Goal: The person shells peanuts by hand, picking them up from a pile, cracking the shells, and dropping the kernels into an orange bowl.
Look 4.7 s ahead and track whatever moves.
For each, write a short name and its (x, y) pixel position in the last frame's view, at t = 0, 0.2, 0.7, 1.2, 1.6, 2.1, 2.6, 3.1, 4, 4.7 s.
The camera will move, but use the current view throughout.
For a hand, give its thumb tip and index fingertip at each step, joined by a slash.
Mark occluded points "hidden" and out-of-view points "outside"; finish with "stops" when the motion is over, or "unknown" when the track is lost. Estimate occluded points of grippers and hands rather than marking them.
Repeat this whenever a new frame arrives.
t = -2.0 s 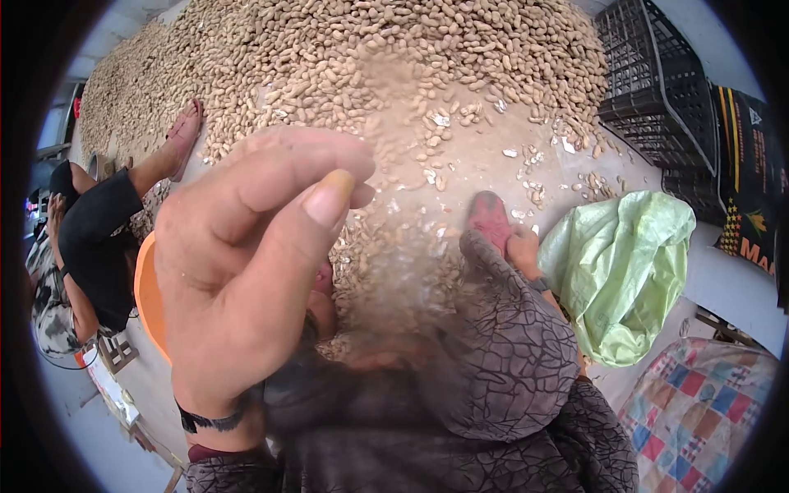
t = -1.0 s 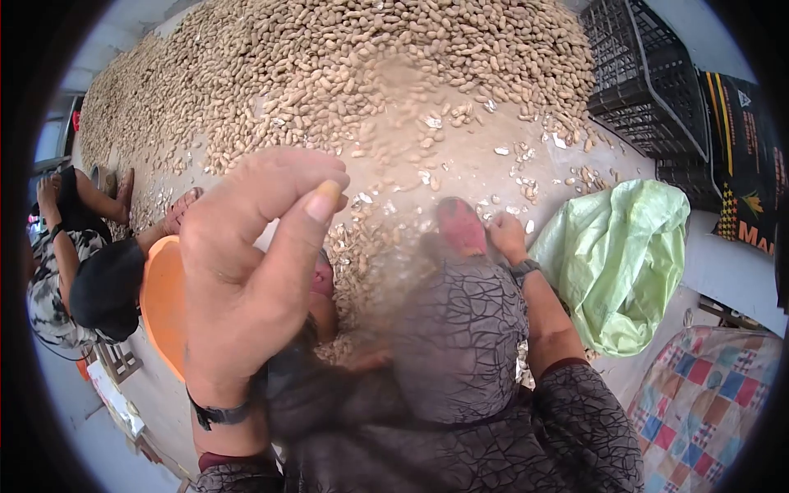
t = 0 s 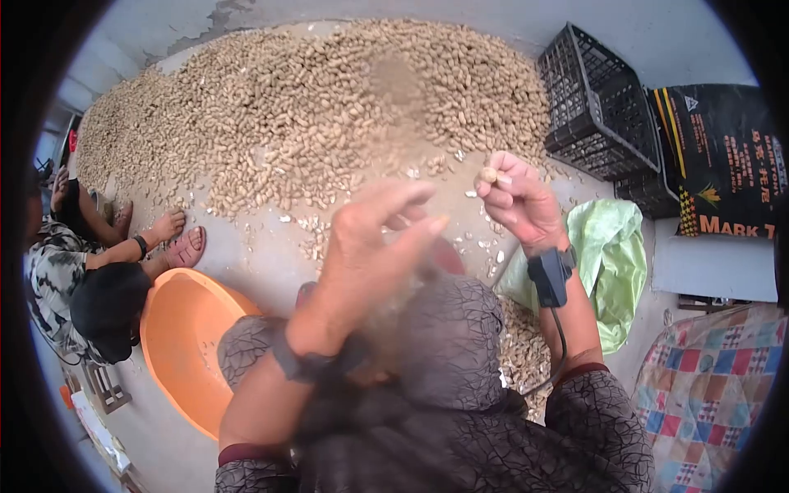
peanut pod: (488, 175) (448, 177) (302, 176) (288, 199) (284, 207) (287, 226) (309, 222) (284, 215) (284, 249) (273, 268)
left hand: (428, 220)/(437, 192) (423, 208)/(427, 171) (312, 193)/(304, 160) (295, 212)/(290, 173) (296, 216)/(287, 189) (288, 236)/(288, 232) (304, 238)/(308, 210) (267, 218)/(295, 192) (289, 256)/(323, 209) (297, 301)/(336, 250)
right hand: (508, 178)/(495, 167) (476, 177)/(457, 172) (317, 173)/(309, 173) (299, 209)/(303, 203) (304, 208)/(299, 209) (294, 220)/(302, 232) (324, 212)/(316, 202) (297, 223)/(296, 227) (246, 288)/(260, 234) (269, 270)/(294, 275)

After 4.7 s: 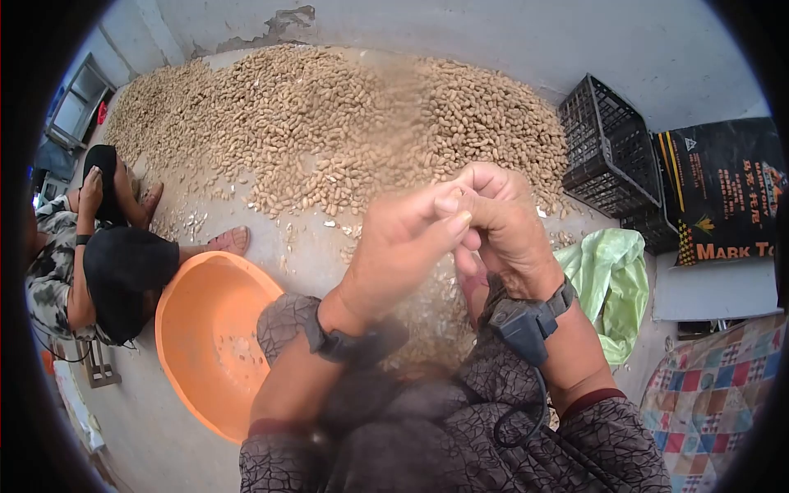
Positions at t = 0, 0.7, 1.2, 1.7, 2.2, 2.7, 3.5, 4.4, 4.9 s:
peanut pod: (447, 195) (443, 203) (430, 182) (433, 192) (429, 198) (427, 182) hidden hidden hidden
peanut pod: hidden hidden hidden hidden hidden hidden hidden (459, 218) (454, 202)
left hand: (462, 219)/(481, 196) (444, 204)/(468, 209) (421, 183)/(444, 167) (421, 189)/(443, 180) (410, 179)/(428, 181) (413, 178)/(433, 172) (438, 200)/(446, 225) (445, 228)/(457, 205) (446, 203)/(451, 204)
right hand: (447, 194)/(451, 208) (423, 216)/(429, 206) (450, 183)/(433, 186) (446, 183)/(439, 192) (435, 212)/(432, 205) (435, 194)/(424, 195) (438, 221)/(442, 227) (463, 209)/(439, 195) (473, 196)/(453, 198)

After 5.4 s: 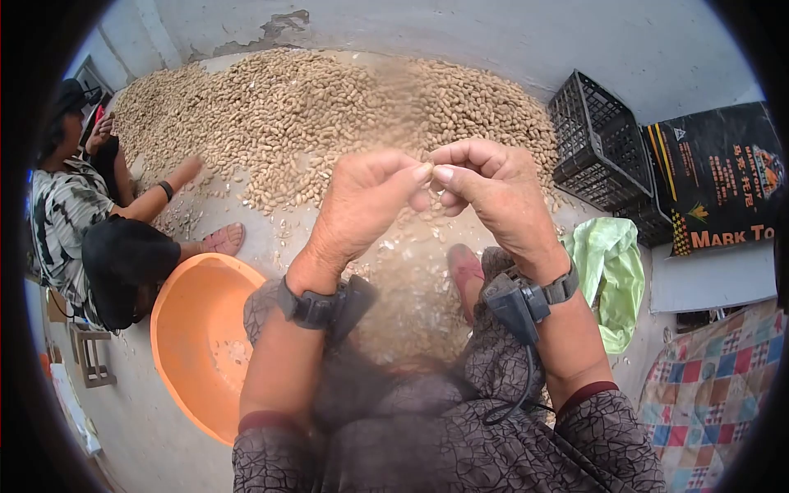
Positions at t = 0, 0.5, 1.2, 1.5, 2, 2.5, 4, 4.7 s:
peanut pod: (430, 170) (431, 173) (428, 177) (428, 183) (414, 193) (413, 214) hidden hidden
left hand: (422, 172)/(429, 182) (420, 177)/(429, 176) (421, 180)/(426, 192) (409, 177)/(422, 189) (402, 183)/(413, 195) (404, 201)/(417, 214) (481, 113)/(540, 197) (310, 154)/(328, 165)
right hand: (443, 167)/(433, 164) (442, 173)/(427, 166) (439, 176)/(436, 182) (442, 175)/(437, 181) (439, 202)/(432, 195) (432, 225)/(422, 217) (456, 105)/(445, 115) (413, 229)/(412, 227)

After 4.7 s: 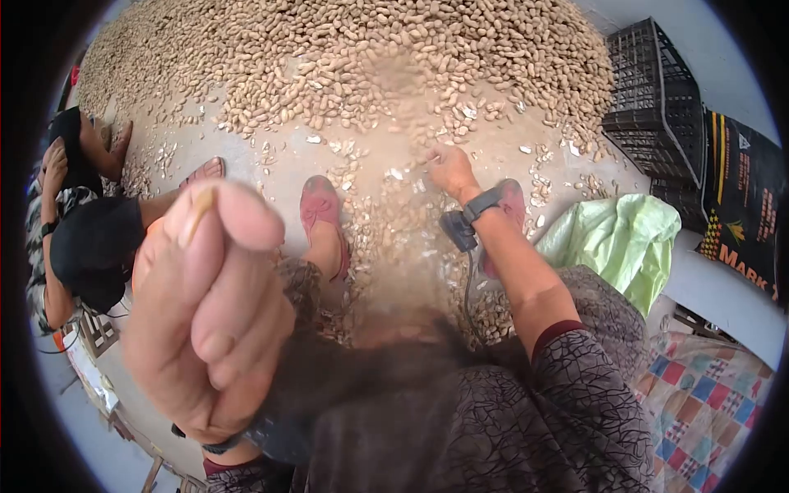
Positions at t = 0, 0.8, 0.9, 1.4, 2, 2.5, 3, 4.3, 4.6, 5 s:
peanut pod: hidden hidden hidden hidden hidden (442, 119) hidden hidden (516, 197) (508, 149)
left hand: (195, 197)/(240, 224) (216, 183)/(276, 196) (220, 190)/(277, 203) (232, 200)/(285, 205) (253, 246)/(284, 209) (244, 176)/(270, 193) (321, 199)/(360, 208) (597, 410)/(648, 265) (502, 193)/(562, 133) (470, 149)/(536, 128)
right hand: (429, 165)/(428, 161) (456, 145)/(452, 148) (453, 144)/(453, 146) (460, 154)/(456, 159) (469, 127)/(472, 127) (452, 118)/(441, 127) (354, 217)/(380, 240) (592, 271)/(477, 288) (643, 185)/(532, 203) (542, 163)/(527, 195)

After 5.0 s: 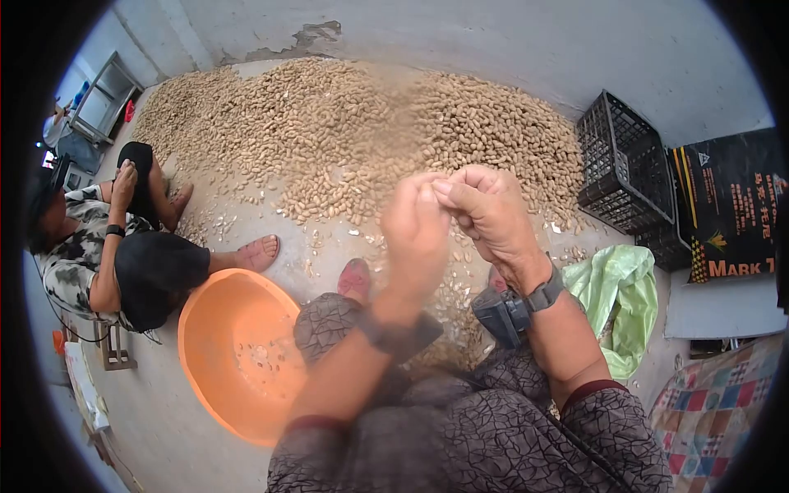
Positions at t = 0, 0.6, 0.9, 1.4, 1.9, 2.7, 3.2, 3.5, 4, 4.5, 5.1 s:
peanut pod: (436, 187) (447, 181) (439, 193) (439, 196) (451, 217) hidden hidden hidden hidden hidden hidden
peanut pod: hidden hidden hidden hidden hidden (444, 197) (450, 207) (449, 212) (439, 218) (430, 240) hidden
left hand: (429, 189)/(447, 183) (435, 171)/(451, 189) (424, 177)/(438, 197) (429, 181)/(433, 202) (398, 172)/(430, 184) (443, 199)/(445, 196) (447, 199)/(452, 204) (439, 202)/(445, 207) (423, 205)/(431, 211) (403, 202)/(428, 235) (397, 200)/(417, 206)
right hand: (439, 186)/(443, 197) (462, 181)/(459, 189) (440, 206)/(446, 197) (440, 212)/(446, 208) (465, 195)/(460, 210) (455, 190)/(450, 206) (456, 220)/(461, 225) (455, 214)/(458, 222) (449, 216)/(446, 229) (431, 248)/(445, 248) (437, 223)/(455, 241)

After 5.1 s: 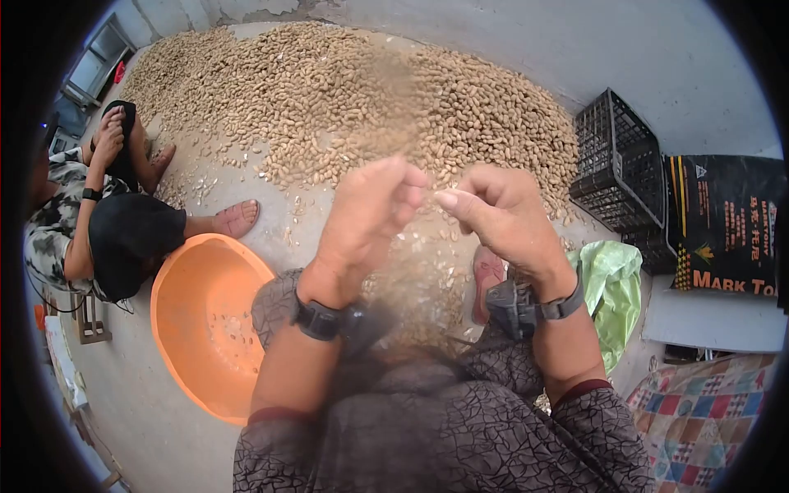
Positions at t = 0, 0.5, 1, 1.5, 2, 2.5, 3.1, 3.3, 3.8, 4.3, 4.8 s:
peanut pod: hidden hidden (434, 177) (445, 184) (449, 185) (461, 187) (460, 185) (459, 185) (456, 182) (447, 176) (448, 175)
left hand: (400, 163)/(421, 172) (468, 221)/(471, 219) (425, 169)/(438, 184) (435, 186)/(447, 183) (454, 190)/(461, 167) (471, 203)/(487, 181) (472, 212)/(485, 180) (466, 207)/(486, 186) (445, 188)/(473, 184) (439, 175)/(456, 172) (445, 174)/(464, 183)
right hand: (446, 192)/(462, 214) (460, 154)/(438, 192) (444, 184)/(442, 176) (461, 189)/(464, 171) (461, 182)/(446, 171) (460, 189)/(436, 190) (447, 194)/(435, 193) (447, 192)/(432, 191) (444, 194)/(438, 188) (458, 182)/(446, 190) (463, 175)/(456, 191)

